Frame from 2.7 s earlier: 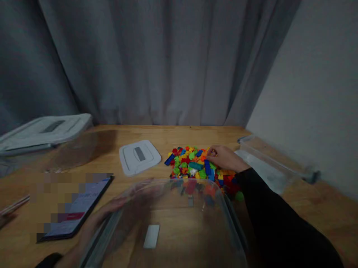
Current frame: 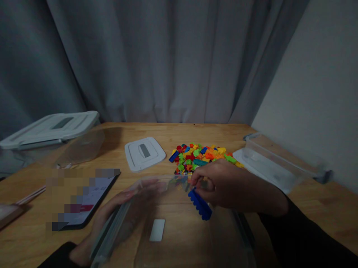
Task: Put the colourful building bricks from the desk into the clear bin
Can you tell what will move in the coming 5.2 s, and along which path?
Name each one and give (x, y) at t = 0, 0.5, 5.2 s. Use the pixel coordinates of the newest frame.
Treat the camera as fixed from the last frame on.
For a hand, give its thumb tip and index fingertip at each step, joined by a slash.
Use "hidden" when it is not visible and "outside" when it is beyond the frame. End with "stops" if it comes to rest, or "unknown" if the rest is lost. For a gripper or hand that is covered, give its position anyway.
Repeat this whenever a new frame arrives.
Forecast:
long blue brick: (200, 205) (204, 217) (200, 212)
long teal brick: (200, 163) (200, 163) (201, 151)
right hand: (202, 187)/(195, 191) (203, 196)/(198, 201) (209, 155)/(207, 151)

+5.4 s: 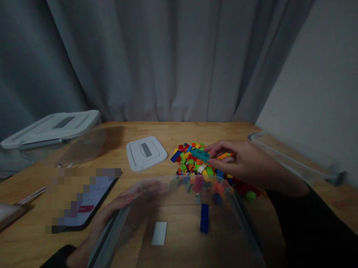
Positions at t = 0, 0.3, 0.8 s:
long teal brick: (200, 155) (195, 177) (193, 229)
right hand: (214, 161)/(210, 156) (214, 185)/(208, 180) (212, 230)/(201, 224)

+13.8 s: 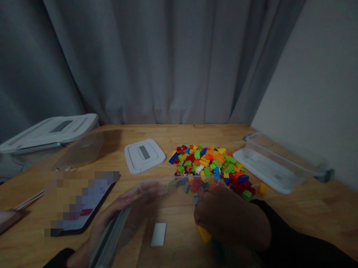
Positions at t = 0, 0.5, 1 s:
right hand: (208, 216)/(211, 222) (208, 215)/(212, 220) (211, 163)/(208, 166)

